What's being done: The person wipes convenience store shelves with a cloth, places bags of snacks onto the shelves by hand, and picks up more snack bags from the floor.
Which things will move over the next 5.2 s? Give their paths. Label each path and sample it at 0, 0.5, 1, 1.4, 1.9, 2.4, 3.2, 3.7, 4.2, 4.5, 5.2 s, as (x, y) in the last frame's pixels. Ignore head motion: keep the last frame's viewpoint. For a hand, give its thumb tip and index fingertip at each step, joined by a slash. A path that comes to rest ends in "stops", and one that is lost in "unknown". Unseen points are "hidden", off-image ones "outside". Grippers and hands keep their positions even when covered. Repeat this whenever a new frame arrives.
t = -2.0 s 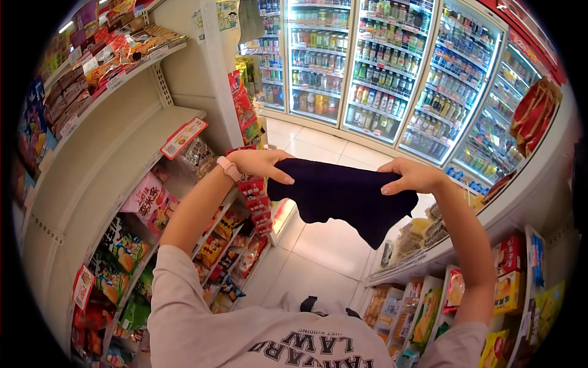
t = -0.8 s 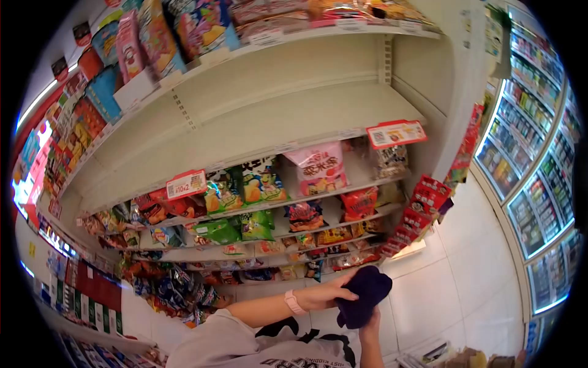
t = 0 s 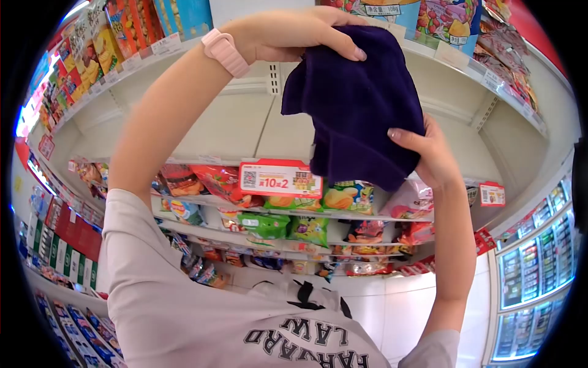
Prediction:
dark purple cloth: (358, 106) (430, 165) (407, 272) (413, 212) (246, 123) (264, 105) (321, 106) (445, 139) (485, 157) (490, 167) (472, 148)
left hand: (366, 59)/(370, 40) (437, 139)/(438, 119) (420, 259)/(413, 252) (287, 250)/(286, 244) (181, 241)/(182, 239) (175, 228)/(176, 226) (213, 214)/(219, 215) (357, 204)/(358, 200) (414, 222)/(414, 217) (402, 236)/(400, 238) (377, 255)/(385, 252)
right hand: (391, 134)/(385, 111) (453, 138)/(455, 136) (431, 261)/(411, 249) (439, 226)/(430, 201) (238, 132)/(244, 111) (251, 109)/(252, 95) (302, 111)/(301, 99) (429, 123)/(424, 112) (481, 141)/(484, 138) (483, 148)/(491, 148) (468, 162)/(466, 142)

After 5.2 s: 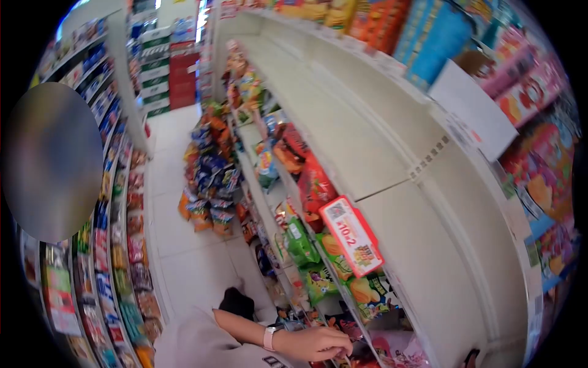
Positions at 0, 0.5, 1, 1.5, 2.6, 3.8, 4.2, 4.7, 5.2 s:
dark purple cloth: (471, 359) (468, 365) outside (477, 362) (379, 188) stops
left hand: (340, 351)/(346, 355) (219, 299)/(225, 291) (240, 308)/(250, 297) (266, 336)/(277, 324) (132, 236)/(133, 227) (168, 190)/(167, 191) (189, 205)/(185, 203) (191, 214)/(191, 206) (195, 218)/(191, 218)
right hand: (457, 364)/(473, 350) (472, 341)/(487, 332) outside (481, 358)/(487, 360) (204, 141)/(193, 123) (210, 213)/(214, 213) (223, 219)/(228, 207) (224, 221)/(226, 214) (221, 227)/(225, 219)

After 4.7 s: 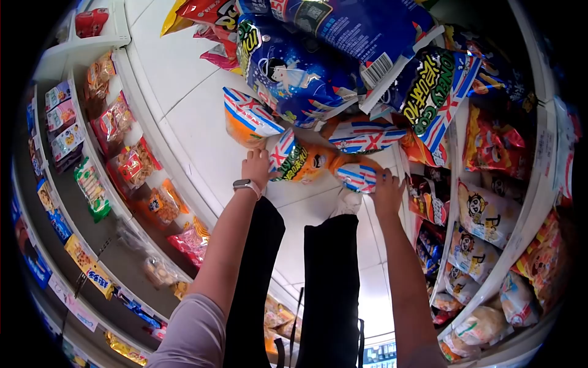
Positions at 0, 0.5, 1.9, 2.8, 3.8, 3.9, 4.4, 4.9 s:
orange Lonely God snack bag: (356, 175) (357, 191) outside hidden hidden hidden hidden hidden
orange Lonely God snack bag: (301, 158) (308, 172) outside outside outside outside outside hidden
left hand: (277, 177)/(267, 148) (291, 189)/(279, 184) outside outside outside outside unknown
right hand: (375, 192)/(381, 170) (369, 211)/(379, 192) outside unknown

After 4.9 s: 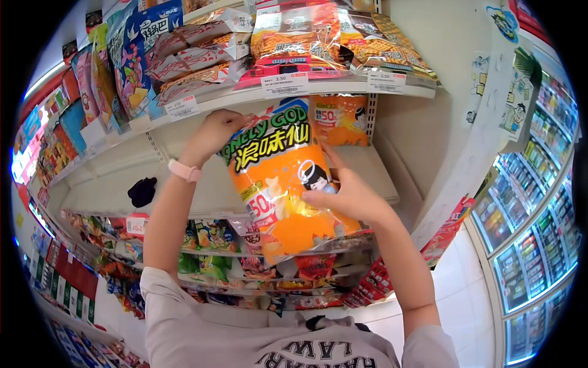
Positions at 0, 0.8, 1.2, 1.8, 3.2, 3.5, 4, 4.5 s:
orange Lonely God snack bag: (287, 179) (342, 135) (344, 131) (343, 128) (342, 133) stops
left hand: (244, 115)/(243, 126) (333, 152)/(313, 110) (334, 133)/(314, 104) (333, 130)/(312, 103) (253, 308)/(245, 279) (184, 355)/(186, 345) (148, 365)/(149, 358) (105, 330)/(101, 325)
right hand: (306, 197)/(320, 147) (358, 149)/(375, 120) (364, 130)/(375, 112) (360, 124)/(371, 108) (246, 314)/(240, 291) outside/(179, 352) outside/(159, 363) (116, 320)/(113, 315)

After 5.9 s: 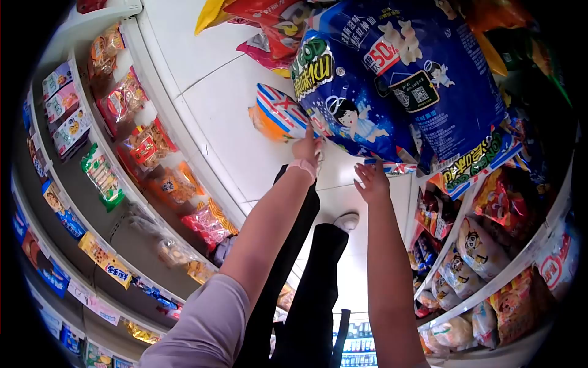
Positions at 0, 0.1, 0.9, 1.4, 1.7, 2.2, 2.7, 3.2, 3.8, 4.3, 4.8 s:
orange Lonely God snack bag: (278, 115) (275, 113) outside outside outside outside outside outside outside outside outside
orange Lonely God snack bag: (390, 167) (388, 169) (396, 258) outside hidden hidden hidden outside (377, 366) (380, 366) (376, 364)
left hand: (310, 125)/(315, 136) (303, 126)/(306, 135) outside outside outside outside outside outside outside outside outside
right hand: (381, 159)/(364, 163) (382, 163)/(369, 163) (383, 298)/(378, 298) outside outside outside outside outside outside outside outside

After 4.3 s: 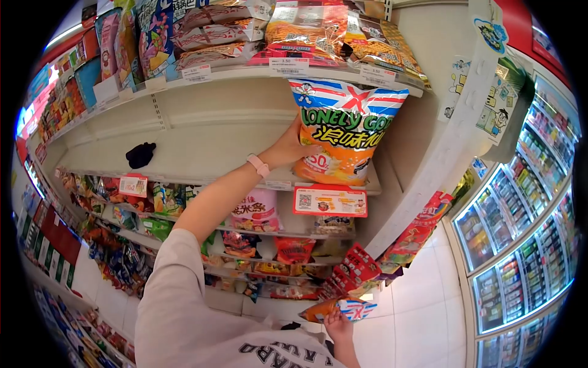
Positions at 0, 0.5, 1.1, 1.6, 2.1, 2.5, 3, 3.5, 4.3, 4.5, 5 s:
orange Lonely God snack bag: (338, 311) (347, 320) (350, 319) (351, 317) (349, 319) (353, 325) (355, 328) (359, 332) (372, 300) (382, 268) (411, 230)
left hand: (321, 151)/(314, 109) (314, 158)/(286, 122) (363, 153)/(371, 108) (349, 137)/(346, 93) (370, 133)/(380, 96) (375, 126)/(382, 92) (377, 113)/(375, 87) (349, 167)/(370, 137) (307, 305)/(349, 257) (322, 293)/(351, 236) (348, 254)/(352, 195)
right hand: (343, 313)/(340, 310) (352, 322)/(348, 320) (355, 321)/(352, 320) (358, 318)/(356, 316) (353, 320)/(351, 319) (358, 326)/(355, 325) (361, 331)/(358, 328) (360, 333)/(359, 330) (409, 339)/(387, 308) (437, 324)/(414, 308) (370, 287)/(437, 269)

